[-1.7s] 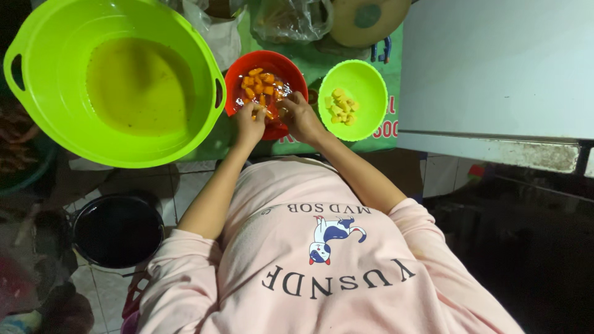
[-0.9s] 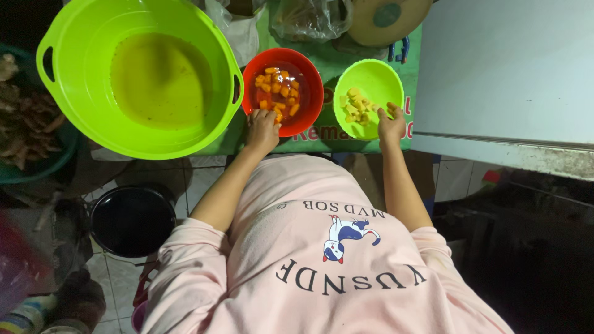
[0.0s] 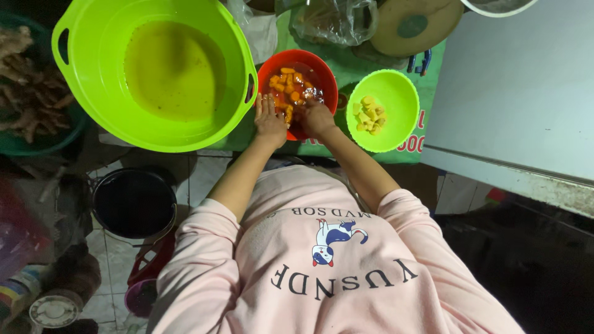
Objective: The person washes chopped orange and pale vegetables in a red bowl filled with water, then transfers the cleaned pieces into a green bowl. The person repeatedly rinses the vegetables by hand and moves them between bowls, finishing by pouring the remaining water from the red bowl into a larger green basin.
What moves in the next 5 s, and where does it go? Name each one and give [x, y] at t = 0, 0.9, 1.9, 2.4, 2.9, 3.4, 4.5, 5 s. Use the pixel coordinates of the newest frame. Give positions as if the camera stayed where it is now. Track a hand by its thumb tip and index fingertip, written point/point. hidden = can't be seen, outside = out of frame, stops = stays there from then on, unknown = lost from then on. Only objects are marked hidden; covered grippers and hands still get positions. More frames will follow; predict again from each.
orange vegetable chunk: hidden hidden [346, 102] [353, 118] stops
left hand: [289, 125]/[278, 111] [286, 125]/[279, 113] [288, 125]/[281, 112] [295, 149]/[277, 126] [276, 132]/[275, 127] [274, 134]/[275, 125] [278, 129]/[276, 123] [275, 129]/[274, 123]
right hand: [305, 118]/[297, 108] [301, 118]/[298, 113] [347, 108]/[353, 105] [366, 107]/[364, 101] [297, 130]/[283, 120] [305, 125]/[298, 116] [312, 110]/[306, 103] [307, 123]/[297, 109]

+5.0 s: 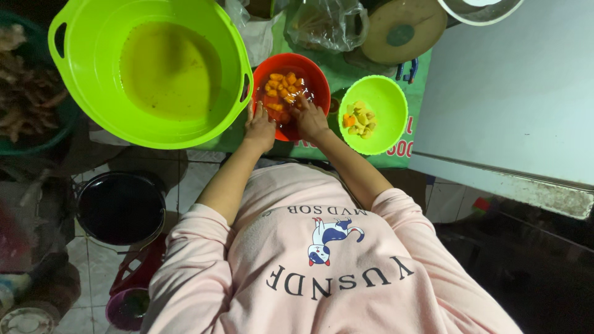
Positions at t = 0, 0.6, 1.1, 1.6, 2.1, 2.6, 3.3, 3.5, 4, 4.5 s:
left hand: [271, 130]/[269, 124] [272, 129]/[271, 124] [273, 129]/[272, 122] [275, 126]/[270, 121] [273, 139]/[275, 117] [267, 133]/[271, 121] [272, 115]/[272, 104] [270, 115]/[270, 106] [273, 106]/[274, 100] [282, 104]/[281, 103]
right hand: [302, 124]/[291, 111] [298, 113]/[295, 102] [293, 125]/[290, 116] [305, 125]/[304, 117] [359, 110]/[361, 102] [315, 118]/[309, 109] [289, 116]/[286, 106] [291, 114]/[287, 105] [291, 115]/[288, 113] [293, 107]/[294, 99]

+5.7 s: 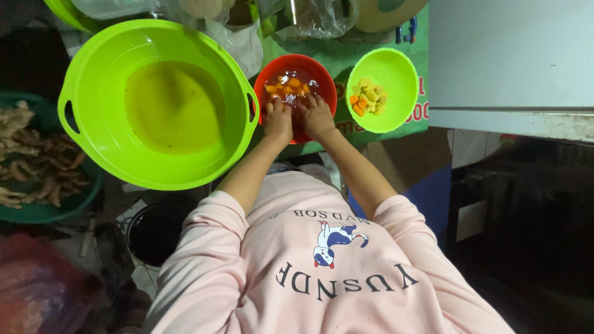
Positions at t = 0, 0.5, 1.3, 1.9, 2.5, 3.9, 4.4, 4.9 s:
left hand: [285, 124]/[286, 111] [287, 118]/[288, 112] [280, 114]/[283, 103] [289, 114]/[283, 107] [282, 121]/[284, 113] [294, 107]/[291, 104] stops
right hand: [302, 115]/[297, 100] [300, 121]/[296, 110] [346, 105]/[349, 97] [301, 114]/[294, 100] [294, 116]/[292, 109] [309, 121]/[309, 111] [358, 111]/[364, 100] [359, 107]/[359, 95]

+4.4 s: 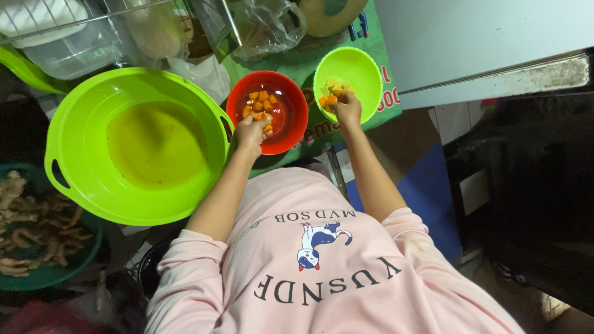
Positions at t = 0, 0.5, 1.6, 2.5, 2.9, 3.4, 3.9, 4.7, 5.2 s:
left hand: [269, 116]/[266, 113] [270, 116]/[268, 116] [264, 127]/[260, 123] [266, 125]/[264, 122] [267, 135]/[266, 120] [263, 134]/[259, 126] [263, 131]/[261, 124] [269, 129]/[260, 124] [262, 134]/[259, 121]
right hand: [331, 104]/[335, 93] [329, 101]/[326, 89] [269, 117]/[268, 110] [337, 105]/[337, 98] [268, 125]/[267, 116] [271, 130]/[267, 122] [288, 119]/[289, 111] [275, 135]/[271, 120] [275, 125]/[272, 119]

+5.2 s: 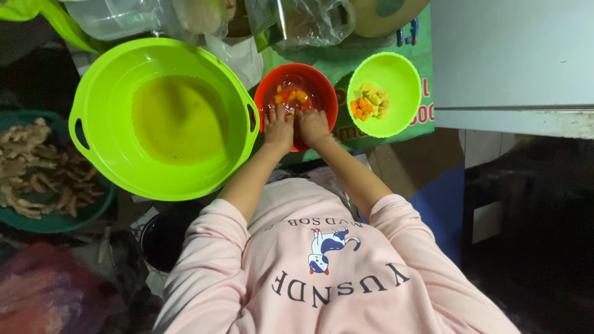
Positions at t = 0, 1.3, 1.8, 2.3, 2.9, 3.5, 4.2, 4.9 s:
orange vegetable chunk: hidden [304, 115] [374, 105] stops
left hand: [289, 127]/[288, 114] [288, 118]/[286, 117] [286, 115]/[287, 115] [289, 117]/[284, 117] [281, 135]/[284, 113] [283, 139]/[282, 130] [282, 120]/[286, 116] [279, 117]/[280, 113]
right hand: [303, 120]/[300, 114] [303, 121]/[303, 109] [364, 109]/[371, 101] [302, 126]/[300, 109] [291, 113]/[294, 101] [297, 110]/[295, 96] [359, 96]/[360, 94] [297, 118]/[293, 101]

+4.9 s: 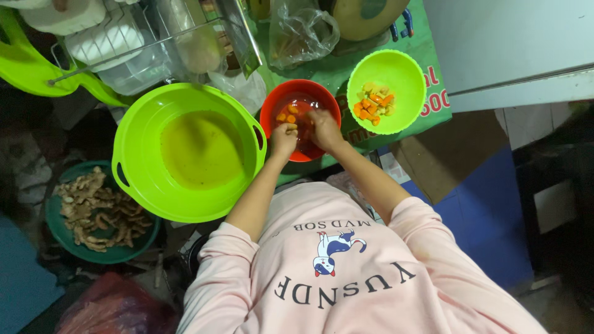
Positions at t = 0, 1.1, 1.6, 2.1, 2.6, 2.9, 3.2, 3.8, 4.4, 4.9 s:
left hand: [295, 131]/[296, 128] [296, 143]/[296, 144] [299, 133]/[299, 127] [294, 129]/[294, 124] [293, 128]/[293, 123] [304, 130]/[303, 122] [300, 138]/[297, 130] [303, 152]/[292, 139] stops
right hand: [312, 130]/[305, 115] [307, 134]/[303, 121] [329, 122]/[331, 110] [376, 112]/[379, 101] [378, 110]/[382, 98] [326, 121]/[324, 112] [314, 124]/[313, 117] [311, 133]/[306, 123] [334, 110]/[331, 110] [368, 99]/[366, 94]

